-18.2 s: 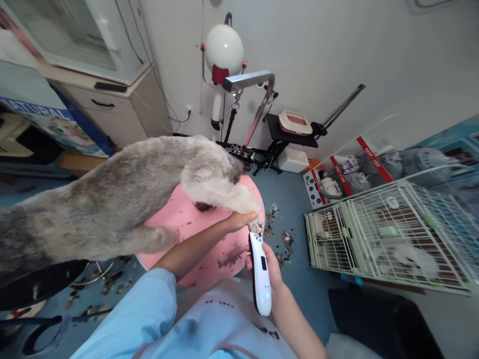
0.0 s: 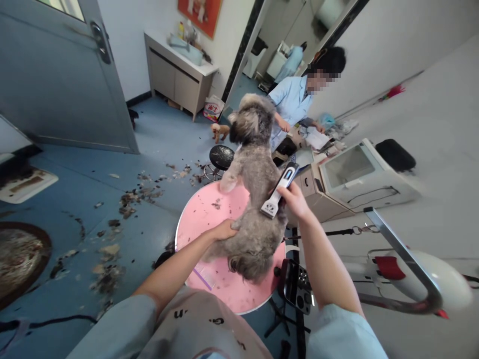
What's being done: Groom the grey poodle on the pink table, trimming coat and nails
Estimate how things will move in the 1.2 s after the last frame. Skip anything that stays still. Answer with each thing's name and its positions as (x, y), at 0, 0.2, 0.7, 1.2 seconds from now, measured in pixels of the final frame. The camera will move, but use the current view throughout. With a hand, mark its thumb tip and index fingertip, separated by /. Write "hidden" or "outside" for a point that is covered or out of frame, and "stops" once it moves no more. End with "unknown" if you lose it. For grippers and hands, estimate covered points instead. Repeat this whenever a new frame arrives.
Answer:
grey poodle: (258, 194) (259, 193) (256, 192) (255, 185)
silver and black hair clipper: (292, 177) (294, 178) (262, 193) (268, 181)

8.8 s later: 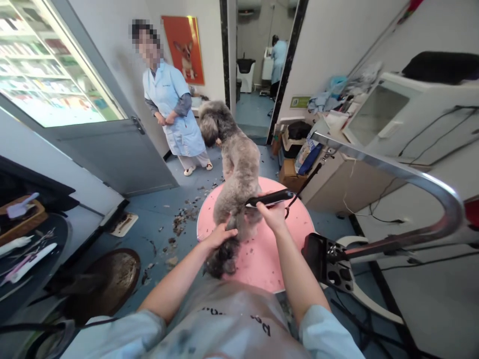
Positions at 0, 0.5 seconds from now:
silver and black hair clipper: (270, 198) (265, 222)
left hand: (240, 232)/(243, 229) (209, 218)/(222, 219)
right hand: (257, 206)/(258, 201) (252, 219)/(257, 215)

